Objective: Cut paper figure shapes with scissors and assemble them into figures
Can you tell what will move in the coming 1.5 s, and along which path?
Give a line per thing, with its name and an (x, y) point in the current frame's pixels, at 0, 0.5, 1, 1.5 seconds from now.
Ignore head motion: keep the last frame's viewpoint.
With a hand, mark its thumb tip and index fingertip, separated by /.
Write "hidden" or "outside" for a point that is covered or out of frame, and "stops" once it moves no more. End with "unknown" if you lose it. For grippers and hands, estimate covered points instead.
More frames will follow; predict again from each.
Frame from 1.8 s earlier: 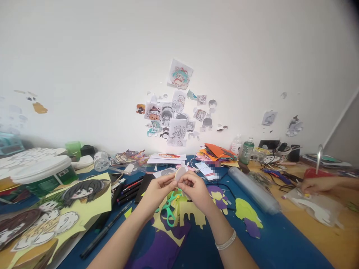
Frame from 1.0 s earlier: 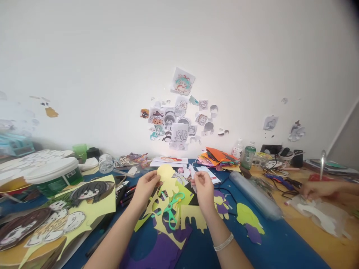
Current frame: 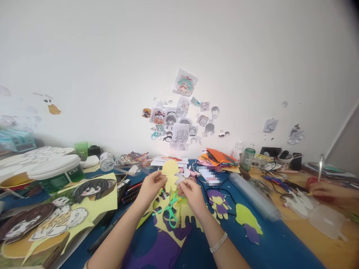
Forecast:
right hand: (179, 183)/(179, 186) (173, 203)/(173, 196) (193, 185)/(191, 180) (222, 191)/(224, 189)

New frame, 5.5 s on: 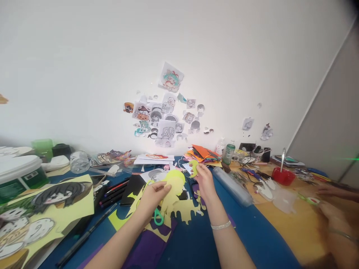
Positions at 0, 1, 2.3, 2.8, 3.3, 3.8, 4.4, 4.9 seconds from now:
right hand: (195, 167)/(192, 168) (188, 173)/(185, 176) (186, 175)/(184, 179) (185, 176)/(183, 179) (182, 180)/(181, 176) (186, 176)/(182, 181) (188, 175)/(181, 181) (187, 176)/(182, 184)

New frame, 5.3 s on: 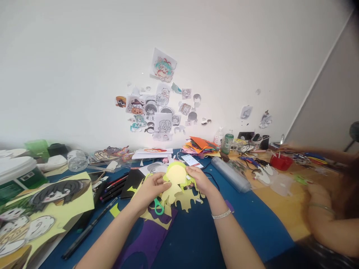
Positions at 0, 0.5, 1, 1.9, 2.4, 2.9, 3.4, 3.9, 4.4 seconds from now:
pale yellow paper figure cutout: (175, 182) (175, 182) (173, 182) (172, 185) (173, 190) (173, 190) (173, 191) (164, 183) hidden
large lime green paper hair piece: (176, 167) (176, 167) (176, 168) (174, 169) (174, 174) (175, 175) (175, 176) (164, 168) hidden
small lime green paper bangs piece: hidden hidden hidden hidden (175, 178) (175, 179) (175, 180) (164, 170) hidden
left hand: (173, 182)/(174, 174) (173, 182)/(174, 178) (172, 182)/(173, 179) (171, 178)/(171, 178) (176, 184)/(172, 188) (173, 181)/(173, 187) (172, 181)/(174, 183) (164, 173)/(165, 176) unknown
right hand: (185, 168)/(183, 177) (185, 168)/(181, 176) (184, 169)/(182, 178) (181, 170)/(181, 176) (178, 177)/(180, 176) (181, 174)/(178, 175) (181, 174)/(178, 176) (197, 167)/(196, 166) (224, 195)/(223, 193)

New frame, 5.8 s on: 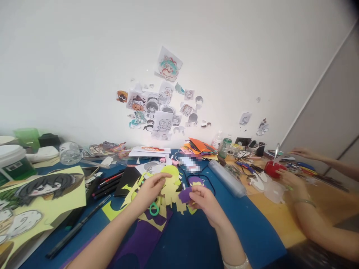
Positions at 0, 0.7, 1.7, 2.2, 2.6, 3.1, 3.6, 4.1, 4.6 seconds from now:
pale yellow paper figure cutout: (169, 185) (173, 181) (170, 178) (124, 189) (157, 175) (167, 183) (168, 182) (171, 183) (171, 182)
large lime green paper hair piece: (171, 170) (172, 168) (170, 164) (132, 164) (159, 159) (167, 169) (167, 167) stops
small lime green paper bangs piece: (171, 173) (173, 170) (170, 167) (164, 164) (159, 161) (167, 171) (168, 170) stops
purple paper clothing piece: (186, 195) (175, 188) (173, 185) (165, 185) (158, 185) (168, 188) (169, 187) (173, 186) (177, 185)
lime green paper clothing piece: (192, 210) (192, 210) (192, 210) (192, 210) (192, 210) (192, 209) (183, 198) (172, 192) (172, 190)
left hand: (168, 177)/(172, 176) (169, 176)/(174, 174) (169, 181)/(168, 170) (122, 191)/(127, 182) (153, 180)/(153, 167) (165, 183)/(167, 174) (165, 183)/(169, 173) (169, 185)/(173, 175) (169, 184)/(172, 174)
right hand: (189, 193)/(189, 195) (178, 184)/(181, 191) (198, 181)/(197, 188) (190, 205)/(188, 202) (193, 208)/(191, 204) (196, 212)/(194, 206) (188, 197)/(188, 202) (174, 189)/(175, 190) (182, 181)/(184, 178)

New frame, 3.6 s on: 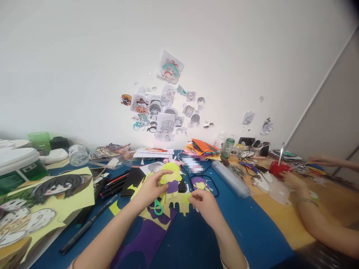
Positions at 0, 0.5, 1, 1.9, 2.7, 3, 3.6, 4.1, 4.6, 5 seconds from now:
pale yellow paper figure cutout: (172, 182) (175, 184) (175, 182) (174, 182) (174, 181) (173, 180) (169, 179) (168, 178) (169, 177) (185, 194)
large lime green paper hair piece: (171, 168) (174, 170) (174, 169) (173, 168) (173, 168) (172, 167) (167, 165) (166, 165) (167, 164) (185, 178)
small lime green paper bangs piece: (172, 170) (175, 172) (174, 171) (173, 171) (173, 170) (172, 169) (168, 167) (167, 167) (168, 166) (185, 181)
purple paper clothing piece: (173, 187) (177, 186) (179, 185) (177, 185) (177, 185) (176, 183) (172, 182) (172, 180) (172, 179) (189, 197)
lime green paper clothing piece: (187, 198) (176, 192) (175, 190) (176, 190) (176, 189) (174, 188) (171, 186) (171, 185) (172, 184) (186, 203)
left hand: (169, 184)/(173, 174) (173, 186)/(176, 175) (173, 185)/(175, 175) (171, 175)/(165, 162) (174, 178)/(174, 170) (177, 183)/(173, 169) (171, 181)/(168, 168) (172, 180)/(168, 168) (172, 179)/(167, 168) (188, 195)/(187, 185)
right hand: (192, 198)/(192, 203) (178, 189)/(179, 190) (185, 181)/(188, 179) (182, 184)/(183, 182) (179, 190)/(182, 185) (182, 187)/(184, 184) (207, 193)/(205, 195) (204, 208)/(201, 210) (200, 214)/(198, 219) (198, 198)/(198, 189)

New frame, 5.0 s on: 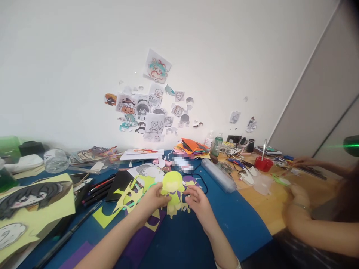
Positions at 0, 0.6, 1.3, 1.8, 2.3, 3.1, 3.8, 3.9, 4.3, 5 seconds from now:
pale yellow paper figure cutout: (173, 194) (178, 197) (175, 193) (205, 181) (206, 183) stops
large lime green paper hair piece: (173, 178) (178, 183) (175, 179) (204, 172) (204, 175) (203, 179) stops
small lime green paper bangs piece: (173, 181) (178, 186) (175, 182) (205, 174) (204, 178) stops
lime green paper clothing piece: (174, 203) (179, 207) (175, 202) (206, 188) stops
pale yellow paper offcut with jagged edge: (168, 207) (168, 207) (168, 207) (168, 207) (168, 207) (168, 207) (168, 207) (168, 207) (169, 205) (174, 190)
left hand: (176, 195)/(175, 185) (179, 203)/(180, 193) (177, 197)/(176, 188) (176, 194)/(172, 189) (172, 190)/(169, 187) (144, 181)/(145, 181) (131, 196)/(135, 192) (143, 197)/(146, 191) (158, 215)/(170, 203) (163, 195)/(159, 197)
right hand: (186, 196)/(187, 188) (187, 187)/(184, 193) (178, 193)/(180, 182) (205, 183)/(207, 175) (210, 184)/(211, 176) (190, 210)/(186, 204) (186, 210)/(181, 206) (187, 212)/(180, 212) (181, 220)/(175, 217) (196, 202)/(191, 202)

